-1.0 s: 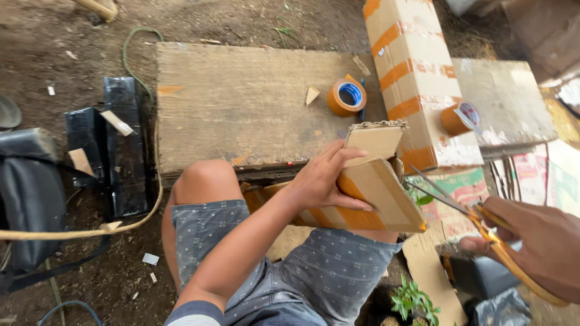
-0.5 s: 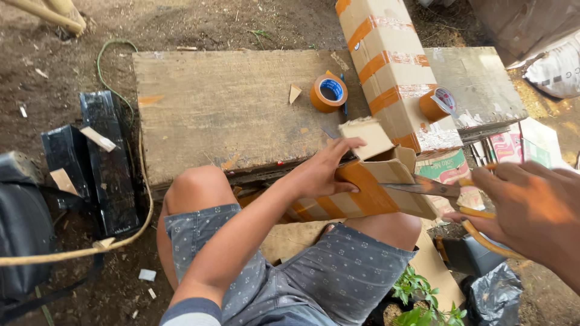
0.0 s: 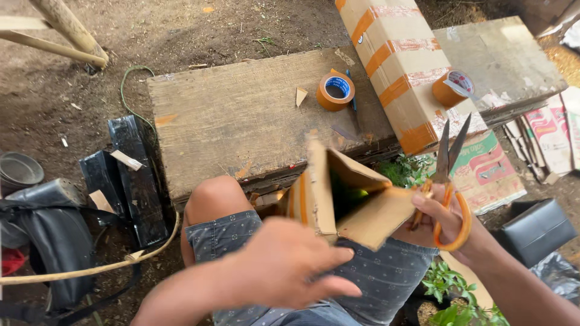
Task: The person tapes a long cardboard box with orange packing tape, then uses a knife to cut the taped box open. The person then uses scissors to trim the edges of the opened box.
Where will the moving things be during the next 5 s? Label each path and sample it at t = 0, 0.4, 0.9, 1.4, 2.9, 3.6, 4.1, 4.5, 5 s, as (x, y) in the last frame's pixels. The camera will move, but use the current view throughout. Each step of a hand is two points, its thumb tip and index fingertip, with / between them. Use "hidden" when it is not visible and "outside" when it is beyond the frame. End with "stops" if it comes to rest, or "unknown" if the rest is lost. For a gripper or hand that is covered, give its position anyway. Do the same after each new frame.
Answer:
long triangular cardboard box with open flaps: (340, 199) (339, 232) (309, 217) (311, 234) (311, 245) (323, 259) (324, 243) (354, 253) (361, 262)
orange-handled scissors: (442, 181) (378, 143) (372, 141) (370, 239) (350, 228) (357, 231) (394, 210) (416, 187) (444, 209)
left hand: (344, 285)/(342, 241) (337, 200)/(348, 184) (283, 195)/(283, 180) (285, 211)/(277, 184) (285, 232)/(273, 214) (296, 244)/(286, 228) (299, 222)/(271, 200) (333, 243)/(329, 206) (351, 249)/(344, 224)
right hand: (418, 205)/(406, 201) (372, 182)/(362, 163) (362, 159)/(363, 152) (372, 270)/(363, 236) (346, 252)/(359, 246) (358, 246)/(368, 231) (390, 228)/(393, 223) (421, 217)/(432, 179) (467, 226)/(482, 206)

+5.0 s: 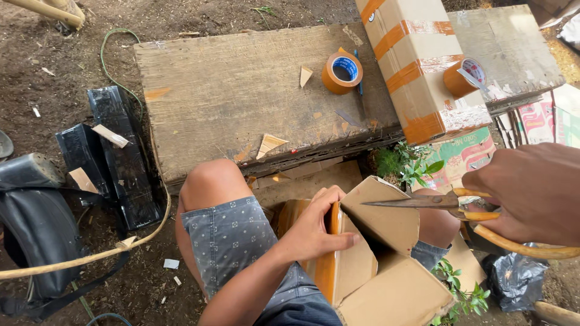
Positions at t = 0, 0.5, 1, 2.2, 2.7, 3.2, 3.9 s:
long triangular cardboard box with open flaps: (367, 254) (373, 259) (375, 264) (376, 267) (362, 255) (336, 244) (334, 255)
orange-handled scissors: (451, 203) (442, 212) (432, 221) (410, 212) (429, 163) (329, 181) (319, 192)
left hand: (358, 241)/(350, 214) (358, 242)/(347, 212) (362, 240)/(346, 206) (368, 257)/(325, 192) (342, 238)/(333, 183) (311, 213)/(315, 192) (310, 232)/(297, 198)
right hand: (474, 222)/(490, 203) (460, 234)/(473, 207) (451, 239)/(461, 218) (430, 228)/(440, 206) (419, 182)/(439, 179) (336, 222)/(331, 207) (324, 237)/(324, 202)

